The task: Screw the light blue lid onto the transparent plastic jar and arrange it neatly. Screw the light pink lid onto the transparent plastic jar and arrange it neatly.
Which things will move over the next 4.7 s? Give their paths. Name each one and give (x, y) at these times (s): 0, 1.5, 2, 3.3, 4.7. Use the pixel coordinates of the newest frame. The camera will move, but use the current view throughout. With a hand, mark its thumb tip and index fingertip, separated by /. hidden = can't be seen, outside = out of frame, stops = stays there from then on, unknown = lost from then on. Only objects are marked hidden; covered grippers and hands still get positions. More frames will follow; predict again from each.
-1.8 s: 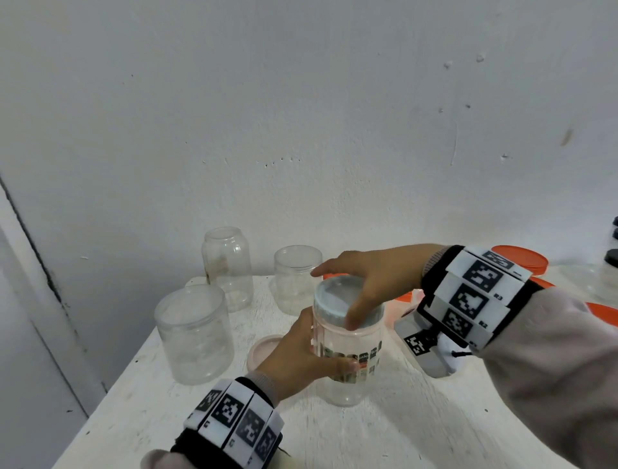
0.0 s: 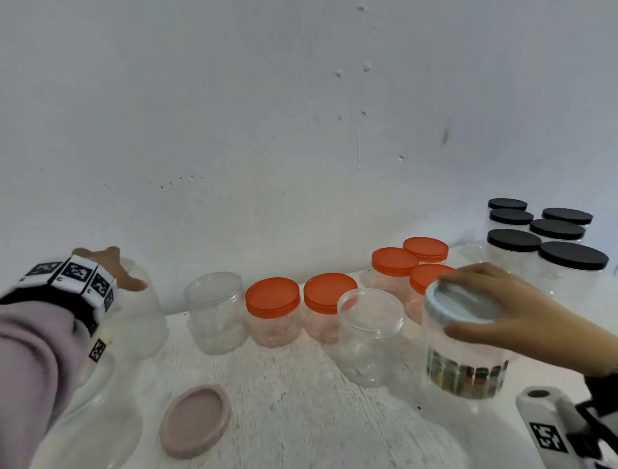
light blue lid: (464, 303) (454, 320) stops
transparent jar with printed label: (465, 358) (450, 388) stops
light pink lid: (196, 421) (179, 428) (223, 398) (275, 320) (210, 351)
tall transparent jar: (135, 311) (113, 351) (127, 373) (238, 380) (220, 427)
left hand: (150, 287)/(113, 256) (29, 391)/(76, 389) (90, 443)/(134, 393) (249, 447)/(208, 371) (254, 423)/(203, 355)
right hand: (444, 337)/(428, 279) outside/(182, 393) (219, 434)/(238, 361) (262, 296)/(255, 314) (203, 379)/(161, 334)

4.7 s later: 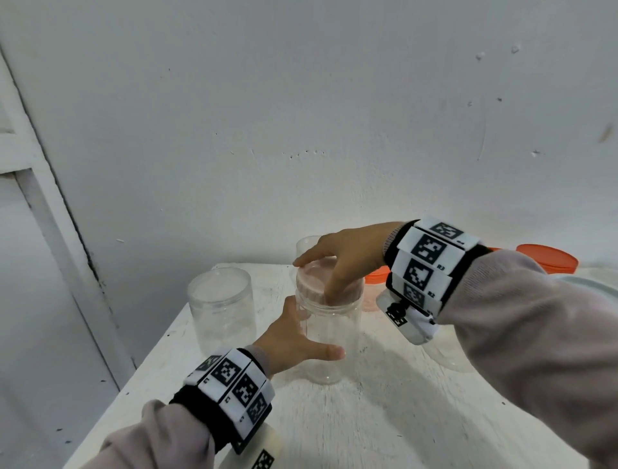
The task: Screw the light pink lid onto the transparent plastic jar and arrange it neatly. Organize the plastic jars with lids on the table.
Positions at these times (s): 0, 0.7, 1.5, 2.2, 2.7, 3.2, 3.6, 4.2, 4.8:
light blue lid: (594, 285) (594, 285) (594, 285) (594, 285) (594, 285) (594, 285) (605, 293) hidden hidden
transparent jar with printed label: (562, 331) (562, 331) (562, 331) (562, 331) (562, 331) (562, 331) (591, 344) hidden hidden
left hand: (349, 349)/(310, 292) (349, 350)/(311, 295) (348, 351)/(310, 294) (347, 350)/(310, 295) (347, 351)/(312, 294) (346, 355)/(314, 292) (333, 321)/(307, 252) unknown
right hand: (320, 300)/(291, 263) (318, 304)/(296, 262) (291, 298)/(314, 264) (314, 307)/(295, 267) (315, 310)/(292, 267) (338, 305)/(328, 258) (565, 321)/(509, 262) unknown

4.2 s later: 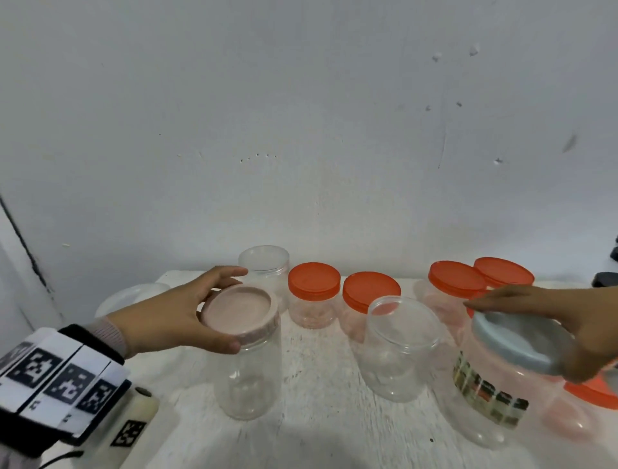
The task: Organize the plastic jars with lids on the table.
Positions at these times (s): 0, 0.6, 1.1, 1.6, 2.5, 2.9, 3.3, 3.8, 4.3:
light blue lid: hidden hidden (303, 195) (271, 218) (256, 217) stops
transparent jar with printed label: hidden hidden (302, 229) (273, 243) (259, 243) stops
light pink lid: hidden hidden (214, 194) (231, 217) (221, 216) stops
tall transparent jar: hidden hidden (213, 235) (232, 251) (222, 250) (218, 239) stops
clear jar with clear lid: (140, 314) (140, 314) (140, 314) (140, 314) (140, 314) (140, 314) (177, 304) (218, 293) (298, 267)
clear jar with clear lid: (265, 269) (265, 269) (265, 269) (265, 269) (265, 269) (265, 269) (253, 274) (284, 275) (344, 245)

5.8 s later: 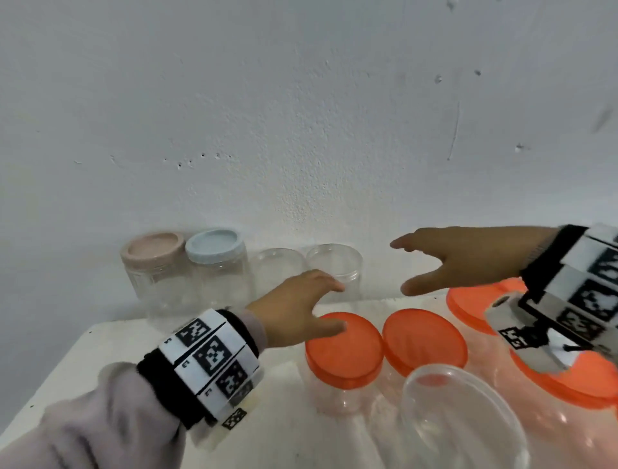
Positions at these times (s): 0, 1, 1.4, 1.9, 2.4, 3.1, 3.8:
clear jar with clear lid: (462, 425) (421, 396) (317, 222) (306, 226) stops
orange-lidded jar: (422, 353) (414, 347) (395, 349) (400, 328) (388, 288) (381, 279) (388, 284)
left hand: (352, 324)/(352, 283) (456, 439)/(431, 273) (346, 210)/(301, 161) (329, 210)/(282, 177) (329, 212)/(275, 177) (360, 323)/(331, 250) (374, 381)/(328, 303)
right hand: (403, 284)/(388, 238) (420, 372)/(429, 299) (404, 368)/(438, 304) (403, 335)/(438, 284) (380, 284)/(418, 260) (371, 276)/(407, 252) (496, 349)/(505, 294)

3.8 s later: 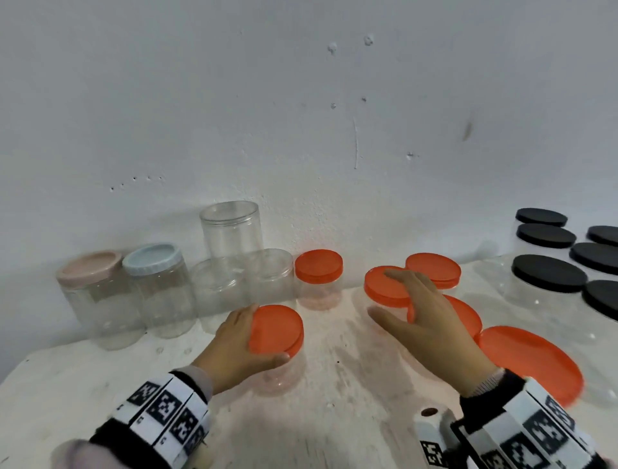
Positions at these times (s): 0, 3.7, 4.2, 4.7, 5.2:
orange-lidded jar: (275, 345) (313, 241) stops
orange-lidded jar: (454, 327) (449, 326) (381, 311) stops
orange-lidded jar: (529, 369) (507, 369) (478, 281) (435, 238) (438, 241)
left hand: (292, 355)/(257, 298) (454, 348)/(432, 285) (402, 318)/(355, 271) (396, 320)/(356, 273) (400, 317)/(361, 268)
right hand: (371, 310)/(381, 268) (499, 358)/(482, 329) (469, 304)/(472, 241) (414, 245)/(442, 216) (424, 255)/(477, 208)

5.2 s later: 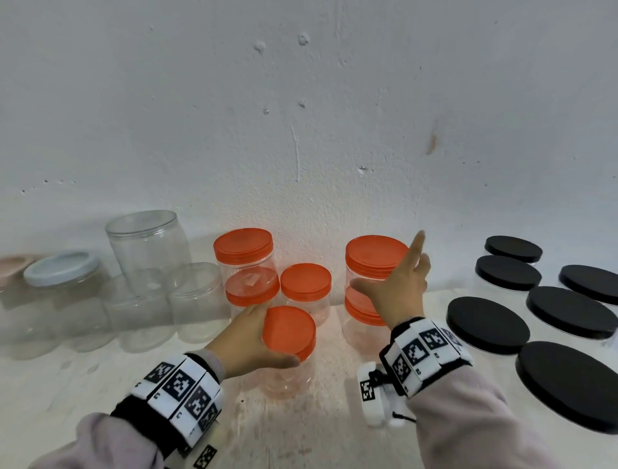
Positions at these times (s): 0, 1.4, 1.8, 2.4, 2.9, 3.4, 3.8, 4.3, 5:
orange-lidded jar: (367, 320) (355, 288) (355, 286) (360, 283) stops
orange-lidded jar: (288, 349) (311, 249) (312, 250) (303, 254) stops
orange-lidded jar: (376, 269) (358, 249) stops
tall black-lidded jar: (482, 353) (482, 353) (482, 353) (482, 353) (482, 353) (479, 350) (391, 312) (368, 307) (364, 308)
tall black-lidded jar: (562, 411) (562, 411) (562, 411) (562, 411) (562, 411) (565, 416) (466, 326) (406, 261) (398, 264)
left hand: (305, 359)/(284, 294) (329, 244)/(295, 227) (329, 247)/(300, 225) (380, 277)/(372, 240) (484, 333)/(460, 281) (484, 340)/(455, 282) (405, 298)/(375, 266) (383, 293)/(355, 264) (382, 296)/(338, 260)
right hand: (357, 284)/(422, 235) (339, 288)/(381, 268) (339, 285)/(388, 263) (355, 321)/(386, 269) (544, 369)/(564, 305) (586, 426)/(529, 326) (460, 314)/(461, 253) (396, 248)/(418, 220) (401, 258)/(408, 238)

